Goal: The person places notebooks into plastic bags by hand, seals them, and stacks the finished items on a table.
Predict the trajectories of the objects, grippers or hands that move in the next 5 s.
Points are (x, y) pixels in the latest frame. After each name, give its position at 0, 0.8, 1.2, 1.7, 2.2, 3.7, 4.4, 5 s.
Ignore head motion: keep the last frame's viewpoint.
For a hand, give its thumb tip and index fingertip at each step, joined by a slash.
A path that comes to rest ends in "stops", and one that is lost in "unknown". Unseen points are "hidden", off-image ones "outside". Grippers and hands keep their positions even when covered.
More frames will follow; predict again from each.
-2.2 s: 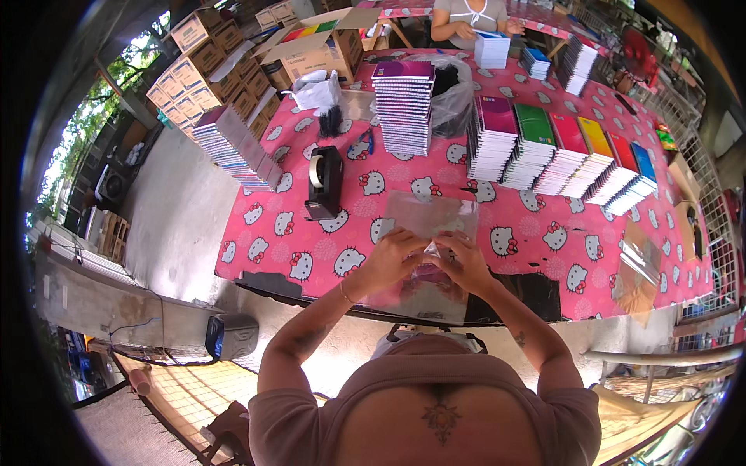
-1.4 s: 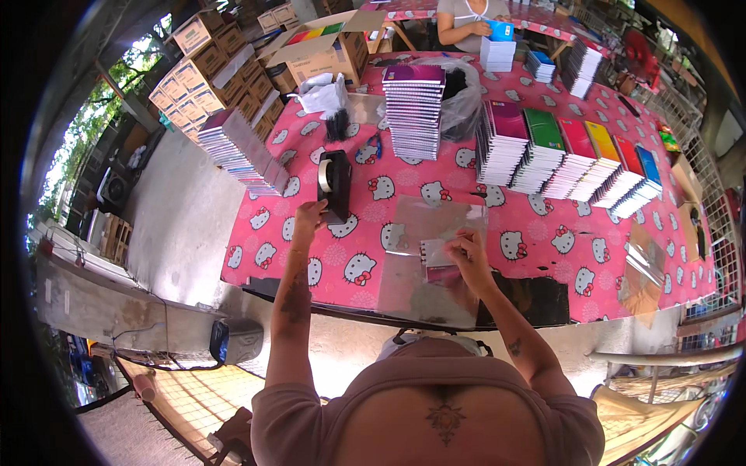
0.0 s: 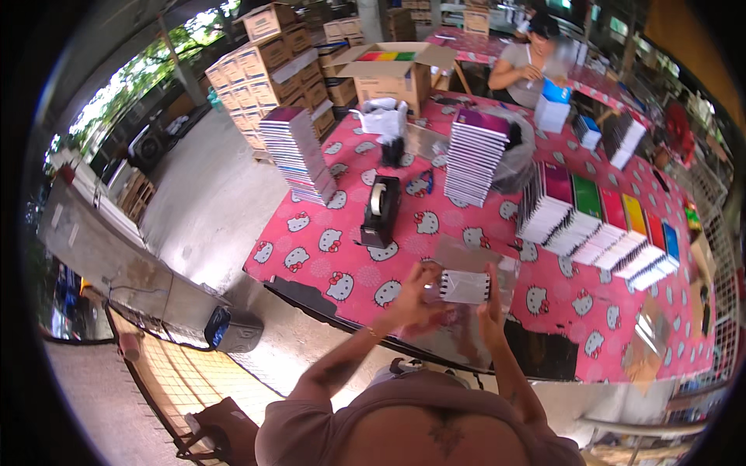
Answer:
plastic-wrapped notebook pack with purple cover: (463, 288) (306, 214) (301, 211) stops
bundle of assorted spiral notebooks: hidden hidden hidden hidden (631, 327) (609, 335) stops
pink spiral notebook: (613, 207) (613, 207) (613, 207) (613, 207) (613, 207) (646, 221) (635, 332) (635, 332)
red spiral notebook: hidden hidden hidden hidden (671, 236) (666, 269) (615, 335) hidden
green spiral notebook: hidden hidden hidden hidden hidden (615, 205) (602, 204) (598, 331)
yellow spiral notebook: hidden hidden hidden hidden hidden (652, 224) (657, 236) (634, 336)
left hand: (449, 301)/(443, 269) (300, 207)/(300, 220) (301, 208)/(294, 210) (647, 273)/(658, 252) (647, 288)/(642, 283) (620, 235)/(625, 222) (582, 223)/(590, 205) (594, 295)/(590, 283)
right hand: (481, 300)/(496, 269) (520, 334)/(525, 326) (557, 327)/(572, 315) (654, 269)/(669, 249) (628, 320)/(632, 316) (650, 280)/(653, 273) (635, 248)/(638, 240) (612, 321)/(614, 303)

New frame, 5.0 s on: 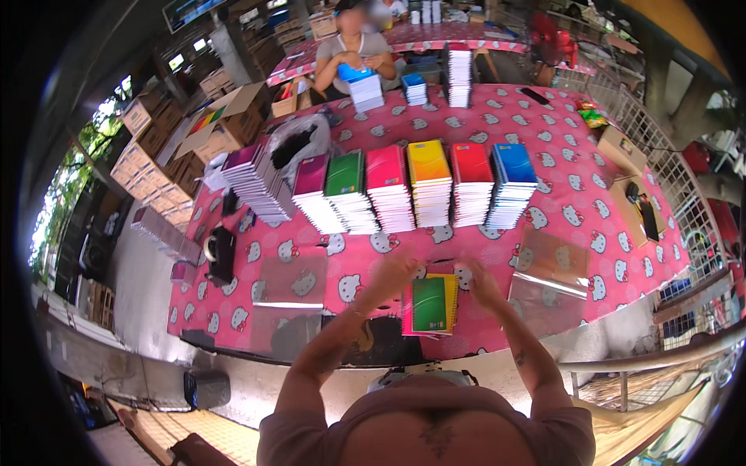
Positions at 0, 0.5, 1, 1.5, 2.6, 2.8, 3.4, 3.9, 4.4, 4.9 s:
bundle of assorted spiral notebooks: (429, 308) (429, 308) (423, 305) (336, 323) (273, 317) (276, 316) (289, 302) (285, 303) stops
blue spiral notebook: (514, 164) (458, 267) (444, 296) (322, 298) hidden hidden hidden hidden hidden hidden
purple spiral notebook: (311, 175) (321, 223) (418, 299) (342, 315) hidden hidden hidden hidden hidden hidden
left hand: (413, 264)/(406, 252) (320, 218)/(319, 211) (412, 290)/(413, 286) (331, 344)/(328, 321) (284, 332)/(259, 294) (294, 335)/(279, 301) (281, 287)/(281, 302) (266, 289)/(278, 303) (278, 348)/(277, 340) (263, 309)/(265, 306)
right hand: (472, 278)/(463, 260) (467, 292)/(459, 282) (437, 293)/(441, 293) (353, 304)/(354, 306) (288, 334)/(296, 300) (289, 333)/(295, 299) (318, 308)/(322, 288) (316, 301)/(316, 300) (313, 349)/(314, 343) (313, 313)/(315, 304)

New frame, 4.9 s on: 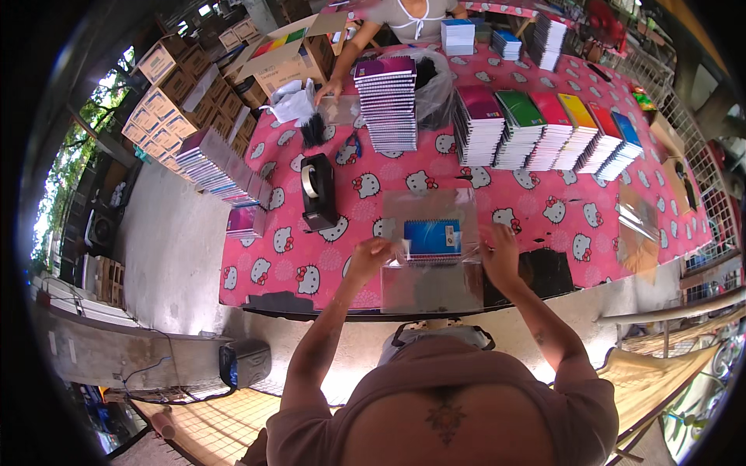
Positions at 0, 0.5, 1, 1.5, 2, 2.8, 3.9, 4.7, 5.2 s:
left hand: (390, 254)/(391, 250) (371, 248)/(373, 246) (422, 202)/(421, 197) (426, 216)/(423, 212) (425, 252)/(429, 239) (405, 261)/(405, 245) (431, 238)/(421, 245) (399, 247)/(399, 234) (310, 210)/(309, 209)
right hand: (472, 251)/(473, 240) (421, 279)/(423, 254) (424, 279)/(424, 253) (425, 276)/(423, 252) (426, 273)/(425, 254) (445, 262)/(440, 247) (442, 265)/(440, 249) (444, 193)/(439, 206) (434, 241)/(431, 230)

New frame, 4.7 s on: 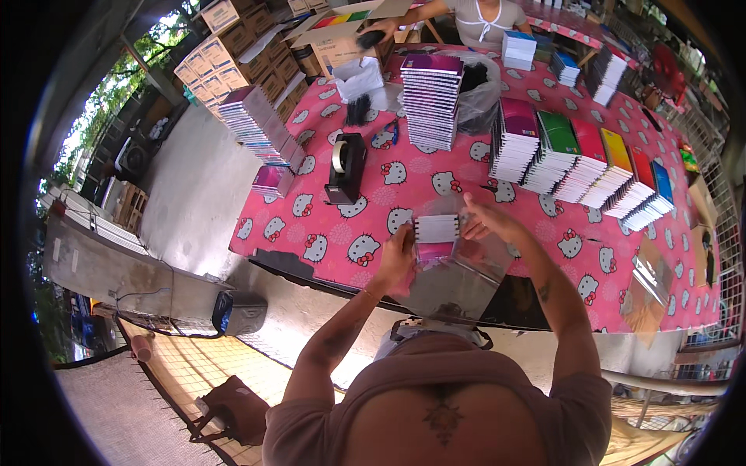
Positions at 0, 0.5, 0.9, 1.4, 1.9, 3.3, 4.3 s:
left hand: (411, 237)/(413, 226) (337, 182)/(337, 180) (333, 199)/(333, 196) (409, 219)/(416, 214) (442, 218)/(444, 190) (353, 185)/(343, 179) (427, 216)/(425, 216)
right hand: (465, 197)/(460, 209) (440, 239)/(440, 227) (418, 245)/(421, 224) (432, 242)/(441, 212) (443, 261)/(439, 228) (443, 229)/(447, 213) (442, 230)/(447, 200)

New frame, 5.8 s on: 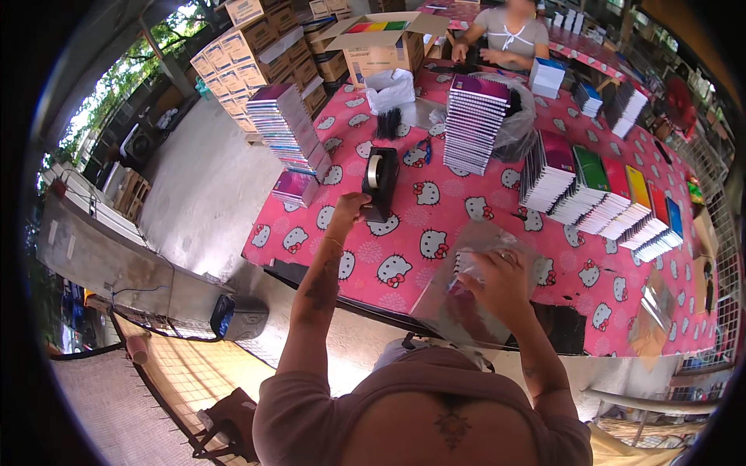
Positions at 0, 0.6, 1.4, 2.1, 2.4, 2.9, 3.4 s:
left hand: (368, 198)/(368, 198) (419, 242)/(431, 235) (460, 253)/(465, 249) (473, 251)/(472, 222) (467, 264)/(474, 246) (470, 266)/(473, 257) (472, 269)/(475, 256)
right hand: (468, 274)/(475, 257) (464, 279)/(480, 263) (492, 286)/(512, 261) (489, 264)/(487, 250) (481, 268)/(483, 246) (478, 277)/(489, 257) (475, 277)/(477, 262)

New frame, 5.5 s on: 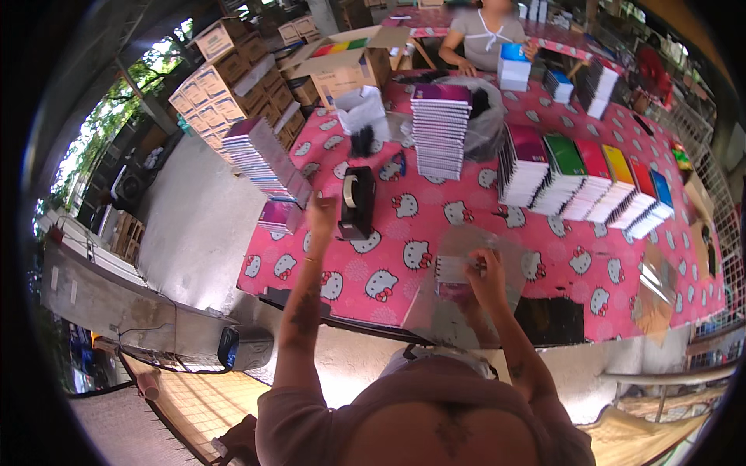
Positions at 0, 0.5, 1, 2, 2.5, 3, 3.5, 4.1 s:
bundle of assorted spiral notebooks: (456, 276) (457, 278) (455, 275) (460, 273) (455, 275) (457, 276) (452, 276) (359, 237)
clear plastic wrapping sheet: (456, 274) (457, 276) (456, 273) (461, 271) (456, 273) (457, 273) (453, 274) (359, 237)
left hand: (334, 197)/(320, 183) (299, 168)/(275, 141) (417, 250)/(417, 213) (455, 261)/(452, 243) (350, 216)/(348, 217) (367, 228)/(367, 228) (462, 257)/(467, 257) (356, 258)/(339, 237)
right hand: (466, 269)/(473, 257) (470, 268)/(478, 258) (468, 267)/(475, 254) (467, 270)/(477, 252) (468, 266)/(471, 256) (472, 268)/(480, 251) (467, 269)/(479, 252) (506, 290)/(524, 272)

